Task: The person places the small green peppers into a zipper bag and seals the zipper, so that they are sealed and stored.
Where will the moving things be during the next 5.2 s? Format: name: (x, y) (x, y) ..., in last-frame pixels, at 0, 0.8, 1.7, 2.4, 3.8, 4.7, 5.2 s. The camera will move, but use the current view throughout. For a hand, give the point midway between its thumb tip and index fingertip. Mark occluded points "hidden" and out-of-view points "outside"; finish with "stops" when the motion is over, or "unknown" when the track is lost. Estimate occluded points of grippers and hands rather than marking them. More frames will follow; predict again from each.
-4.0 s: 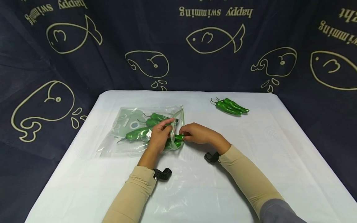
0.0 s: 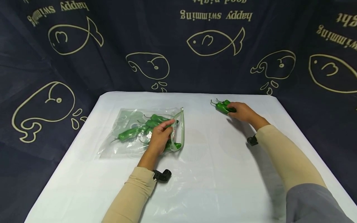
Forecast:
green pepper: (225, 109) (223, 109) (220, 110) (210, 117) (196, 139) (190, 139) (187, 139)
right hand: (228, 110) (225, 110) (223, 110) (215, 118) (201, 139) (194, 139) (191, 140)

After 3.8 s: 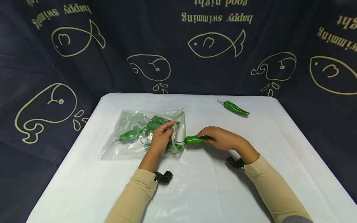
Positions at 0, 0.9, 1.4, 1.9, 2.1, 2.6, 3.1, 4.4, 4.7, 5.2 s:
green pepper: (197, 140) (191, 140) (188, 140) (185, 139) (185, 139) (194, 139) (189, 140) (182, 139) stops
right hand: (202, 141) (195, 140) (192, 141) (190, 140) (191, 140) (198, 139) (193, 141) (185, 141) stops

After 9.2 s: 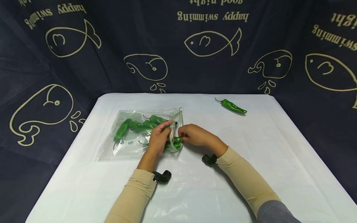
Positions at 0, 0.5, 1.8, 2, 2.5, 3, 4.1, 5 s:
right hand: (182, 140) (181, 140) (178, 142) (178, 142) (178, 142) (186, 134) (232, 107) (234, 108)

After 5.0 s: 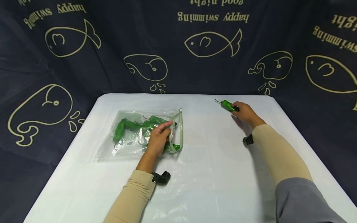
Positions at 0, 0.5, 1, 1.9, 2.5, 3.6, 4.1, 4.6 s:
green pepper: (231, 107) (230, 108) (225, 111) (216, 116) (208, 125) (192, 140) (187, 141) (184, 141)
right hand: (234, 109) (233, 108) (230, 112) (220, 117) (212, 125) (196, 140) (191, 142) (189, 142)

